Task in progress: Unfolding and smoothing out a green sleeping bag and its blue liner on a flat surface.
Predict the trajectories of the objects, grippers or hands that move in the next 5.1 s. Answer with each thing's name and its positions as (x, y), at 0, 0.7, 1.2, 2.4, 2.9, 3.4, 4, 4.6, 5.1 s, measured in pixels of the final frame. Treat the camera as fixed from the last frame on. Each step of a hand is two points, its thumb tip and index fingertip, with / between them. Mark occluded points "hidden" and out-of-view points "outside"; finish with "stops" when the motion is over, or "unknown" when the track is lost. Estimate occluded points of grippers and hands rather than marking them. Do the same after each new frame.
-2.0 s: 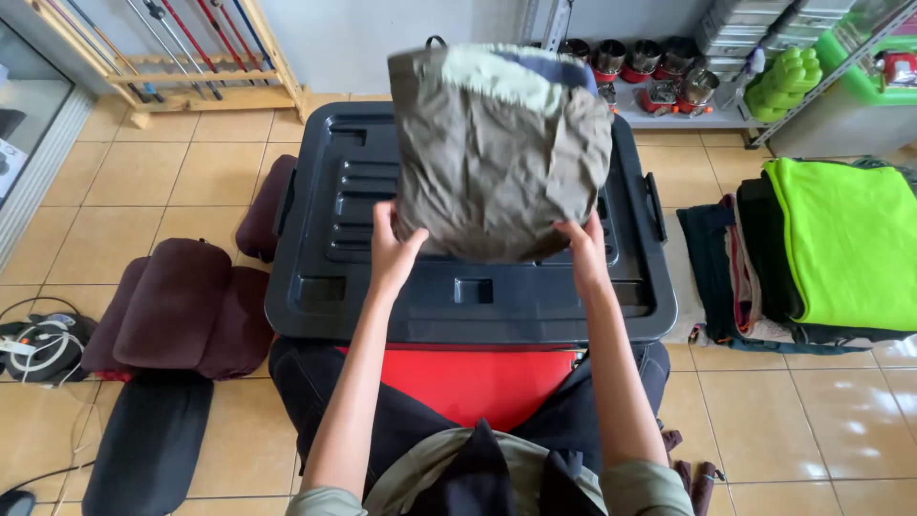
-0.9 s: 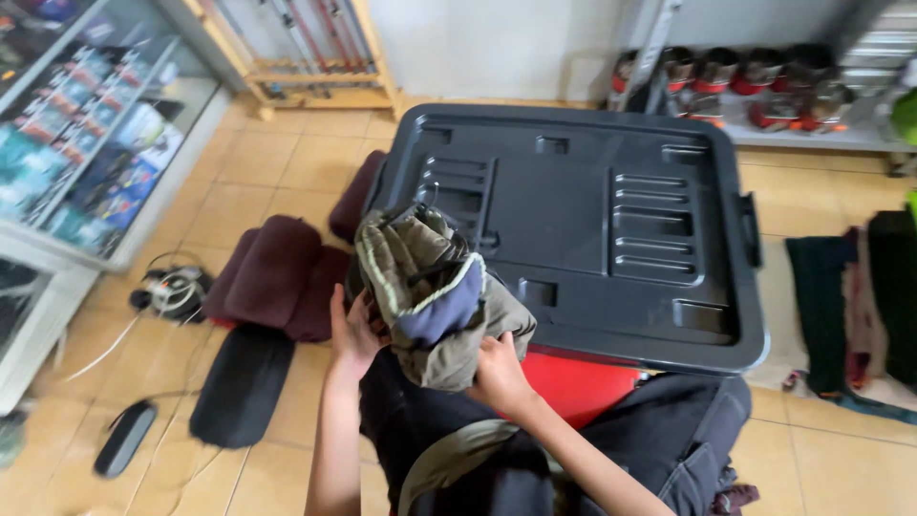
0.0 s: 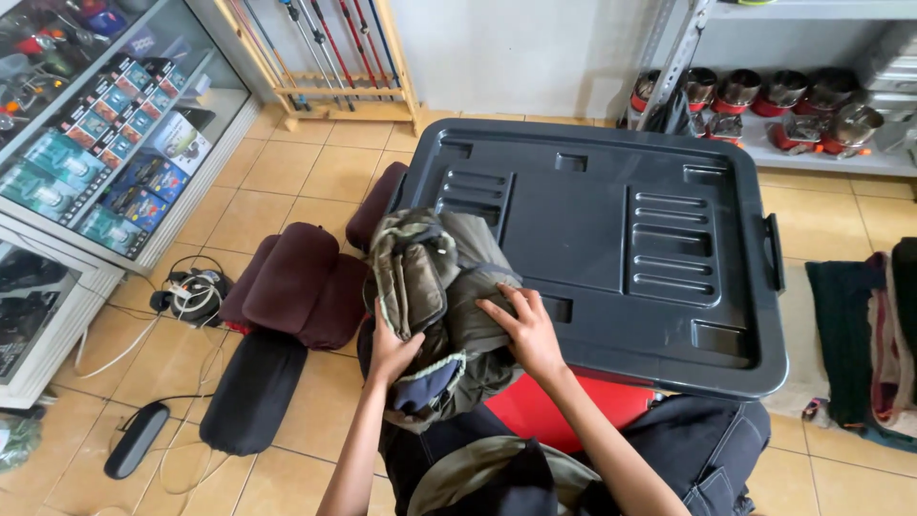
olive green sleeping bag with blue lining: (441, 312) (574, 290) (581, 290) (576, 269) (590, 264) (575, 262) (550, 298) (551, 298) (554, 281)
left hand: (420, 334)/(378, 290) (639, 426)/(645, 402) (468, 275)/(481, 208) (501, 327)/(458, 272) (421, 271)/(402, 261) (407, 275)/(395, 249) (403, 295)/(385, 257) (495, 285)/(517, 247) (482, 205)/(475, 177)
right hand: (516, 339)/(483, 301) (580, 243)/(572, 226) (668, 340)/(693, 319) (664, 321)/(706, 315) (754, 327)/(799, 322) (747, 335)/(784, 338) (740, 371)/(801, 313) (706, 347)/(680, 303) (754, 222)/(772, 222)

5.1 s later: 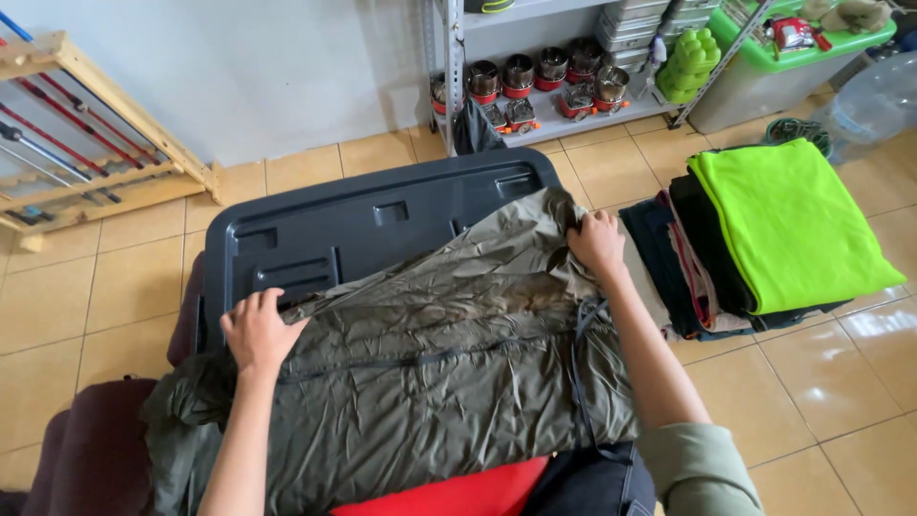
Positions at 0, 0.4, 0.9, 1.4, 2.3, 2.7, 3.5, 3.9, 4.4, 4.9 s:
olive green sleeping bag with blue lining: (415, 370) (412, 359) (391, 337) (373, 239) (390, 252) (395, 257) (381, 318) (392, 346) (404, 357) (402, 342)
left hand: (302, 322)/(280, 296) (203, 363)/(202, 362) (225, 325)/(175, 319) (178, 239)/(132, 225) (358, 273)/(351, 246) (297, 286)/(290, 268) (208, 501)/(219, 451) outside/(180, 502) (247, 511)/(250, 488) (561, 396)/(566, 369)
right hand: (569, 232)/(583, 226) (546, 254)/(570, 233) (538, 242)/(554, 240) (540, 155)/(577, 133) (532, 245)/(528, 227) (557, 244)/(561, 225) (623, 408)/(621, 372) (652, 394)/(643, 373) (670, 434)/(663, 416) (621, 385)/(630, 359)

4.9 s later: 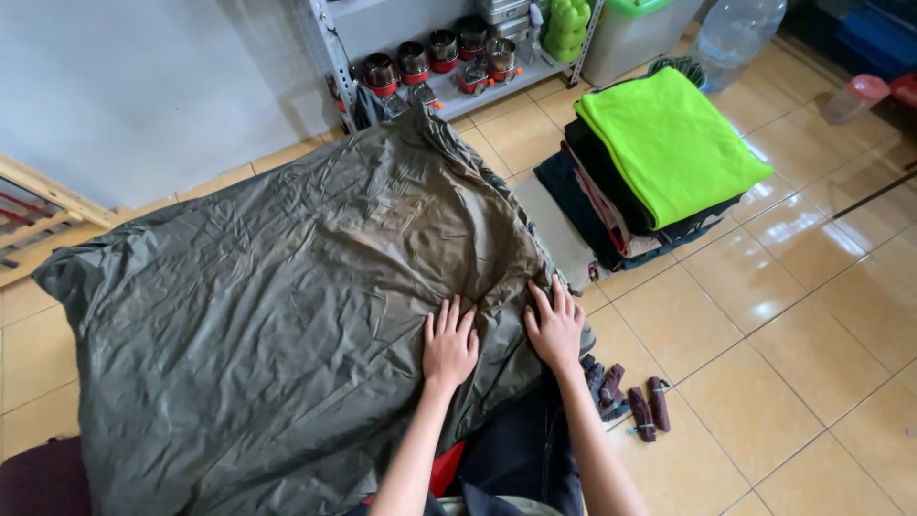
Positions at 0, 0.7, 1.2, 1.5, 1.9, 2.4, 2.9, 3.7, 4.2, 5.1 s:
olive green sleeping bag with blue lining: (308, 315) (308, 320) (307, 319) (317, 324) (333, 316) (331, 328) (307, 331) (277, 354) (290, 341) (298, 345)
left hand: (475, 333)/(475, 307) (510, 301)/(516, 279) (458, 270)/(462, 237) (387, 266)/(407, 247) (191, 324)/(201, 289) (224, 391)/(221, 374) (357, 305)/(342, 285) (68, 490)/(66, 478) (221, 430)/(143, 443) (229, 444)/(169, 442)
right hand: (527, 309)/(530, 283) (514, 356)/(525, 328) (473, 372)/(511, 337) (443, 396)/(433, 344) (330, 418)/(295, 400) (338, 440)/(324, 415) (374, 439)/(389, 407) outside outside/(268, 494) (554, 312)/(567, 297)

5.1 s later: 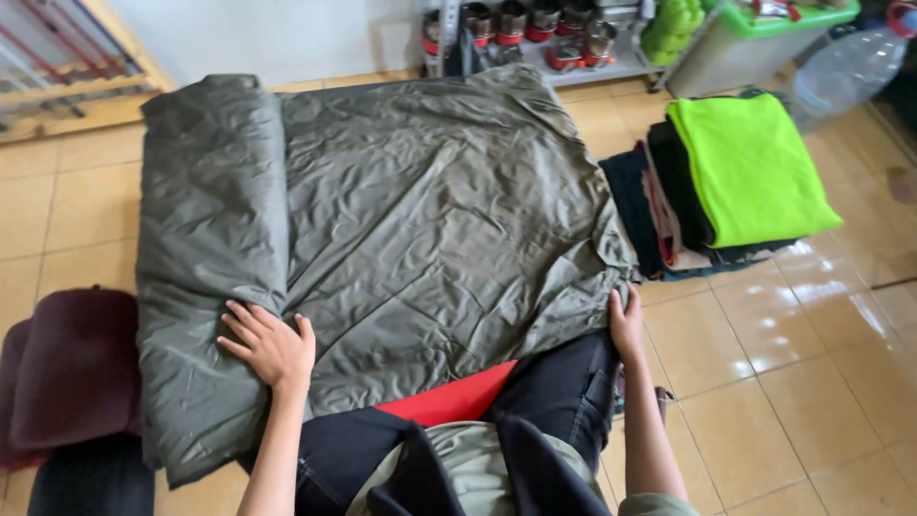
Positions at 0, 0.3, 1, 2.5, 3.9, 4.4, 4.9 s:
olive green sleeping bag with blue lining: (375, 251) (378, 252) (335, 240) (396, 226) (512, 150) (449, 156) (373, 213)
left hand: (295, 323)/(247, 304) (437, 363)/(421, 315) (310, 319)/(315, 305) (551, 230)/(595, 211) (582, 152)/(594, 137) (596, 254)/(602, 246) (464, 267)/(468, 240)
right hand: (615, 289)/(628, 280) (612, 292)/(629, 285) (365, 293)/(366, 257) (587, 267)/(605, 253) (648, 257)/(650, 263) (632, 245)/(642, 260) (471, 258)/(484, 246)

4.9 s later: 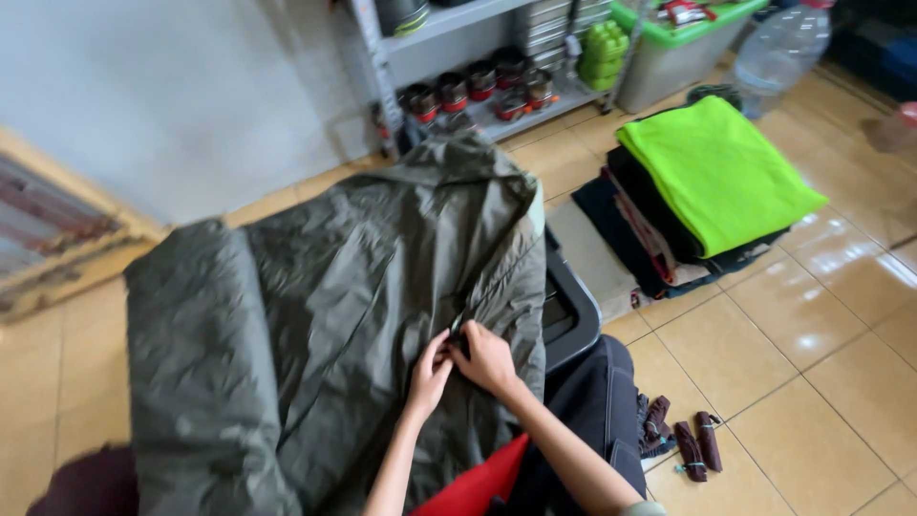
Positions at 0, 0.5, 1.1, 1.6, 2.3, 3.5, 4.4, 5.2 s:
olive green sleeping bag with blue lining: (344, 330) (337, 374) (322, 373) (330, 371) (331, 371) (333, 363) (333, 373) (333, 374)
left hand: (449, 358)/(447, 329) (452, 379)/(446, 359) (488, 353)/(480, 360) (502, 379)/(498, 377) (496, 367)/(487, 358) (462, 361)/(461, 363) (484, 371)/(482, 360) (560, 377)/(564, 380)
right hand: (452, 350)/(462, 335) (463, 357)/(457, 348) (547, 349)/(551, 340) (497, 368)/(499, 358) (502, 362)/(500, 357) (566, 340)/(567, 339) (499, 354)/(500, 349) (537, 363)/(539, 350)

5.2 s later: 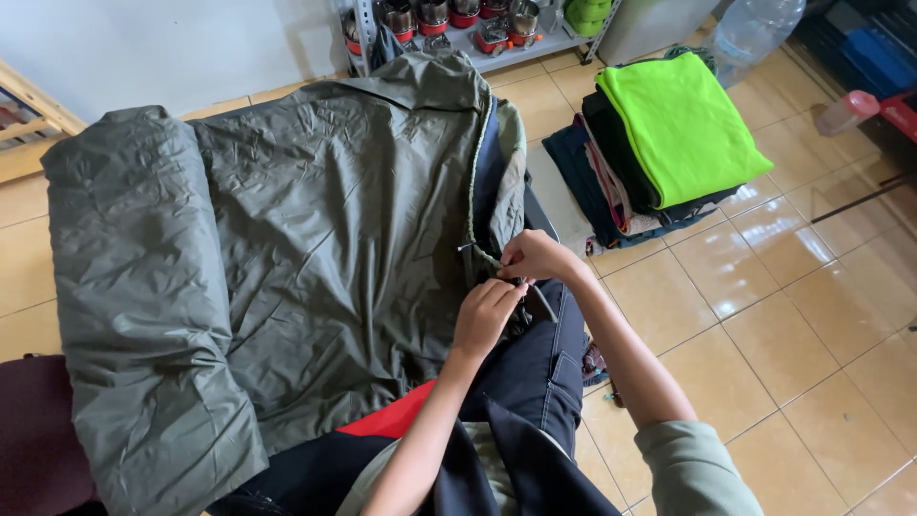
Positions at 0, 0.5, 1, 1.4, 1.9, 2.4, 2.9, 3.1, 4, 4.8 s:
olive green sleeping bag with blue lining: (294, 272) (298, 271) (294, 274) (301, 270) (326, 268) (336, 266) (336, 254) (329, 239) (326, 257) (330, 253)
left hand: (520, 288)/(523, 291) (515, 284)/(512, 287) (501, 291)/(507, 289) (481, 294)/(488, 292) (468, 305)/(473, 304) (464, 326)/(470, 324) (371, 324)/(364, 303) (348, 325)/(337, 324) (451, 280)/(437, 280) (416, 293)/(407, 302)
right hand: (498, 279)/(501, 268) (513, 244)/(515, 241) (538, 217)/(542, 218) (561, 216)/(563, 218) (573, 221)/(576, 223) (491, 309)/(485, 290) (501, 265)/(491, 259) (473, 269)/(470, 260) (458, 293)/(460, 288) (450, 293)/(448, 275)

